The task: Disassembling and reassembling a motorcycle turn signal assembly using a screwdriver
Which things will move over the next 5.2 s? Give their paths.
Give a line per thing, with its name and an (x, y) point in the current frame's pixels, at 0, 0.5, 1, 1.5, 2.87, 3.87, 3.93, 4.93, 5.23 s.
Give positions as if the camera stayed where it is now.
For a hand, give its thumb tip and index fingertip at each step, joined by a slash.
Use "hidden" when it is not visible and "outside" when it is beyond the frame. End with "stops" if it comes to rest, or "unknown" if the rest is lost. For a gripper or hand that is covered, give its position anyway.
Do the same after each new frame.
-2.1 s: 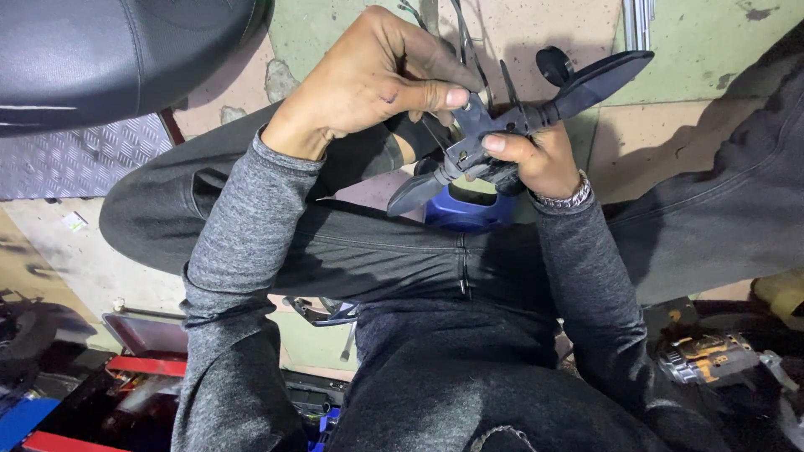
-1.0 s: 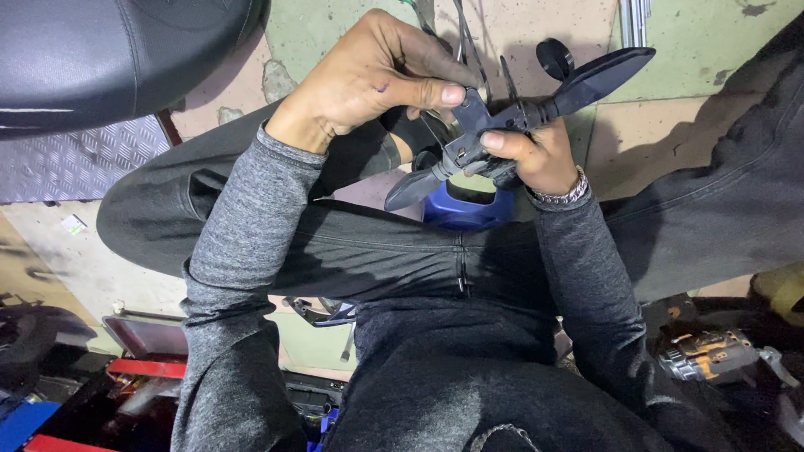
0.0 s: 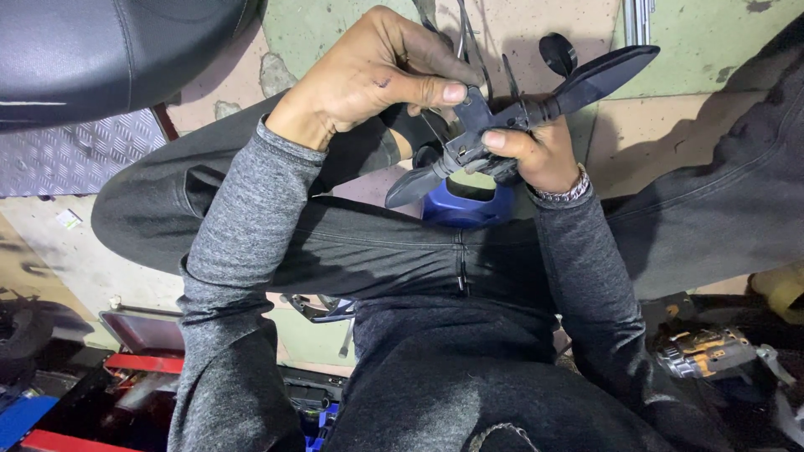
black motorcycle turn signal assembly: (502, 128) (505, 123) (506, 118) (510, 115) (521, 140) (524, 101) (532, 94) (499, 110) (497, 110)
small dark metal bracket plate: (474, 110) (475, 103) (478, 95) hidden (387, 37) (387, 37) (387, 37) hidden hidden
left hand: (461, 97)/(470, 80) (456, 86)/(475, 68) (465, 88)/(474, 57) (329, 34)/(331, 36) (497, 66)/(472, 131) unknown
right hand: (494, 140)/(492, 122) (497, 136)/(493, 115) (489, 127)/(491, 116) (497, 120)/(497, 94) (512, 161)/(514, 117) (524, 98)/(532, 85) (529, 90)/(539, 69) (491, 120)/(496, 84) (490, 119)/(496, 84)

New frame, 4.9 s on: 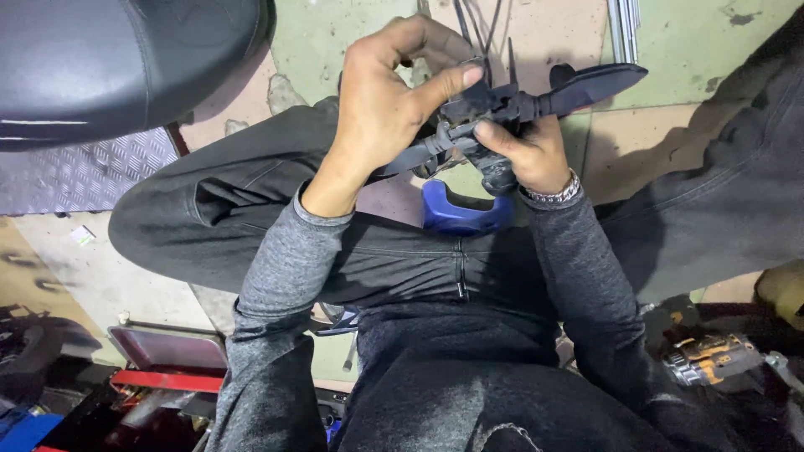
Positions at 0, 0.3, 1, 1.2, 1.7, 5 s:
left hand: (479, 82)/(466, 60) (474, 86)/(458, 72) (464, 93)/(466, 76) stops

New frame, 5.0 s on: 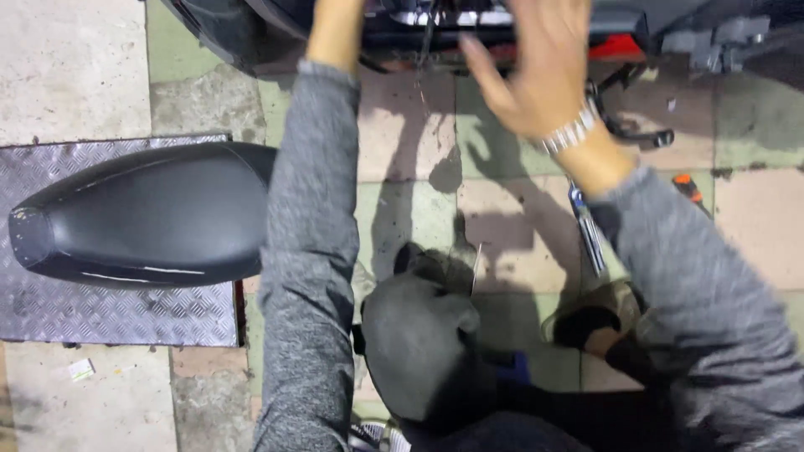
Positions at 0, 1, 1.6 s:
single silver hex key: (477, 267) (477, 267) (559, 135)
hex key set in blue holder: (585, 226) (653, 151) (579, 171)
left hand: outside (526, 198)/(511, 195) (529, 148)/(506, 120)

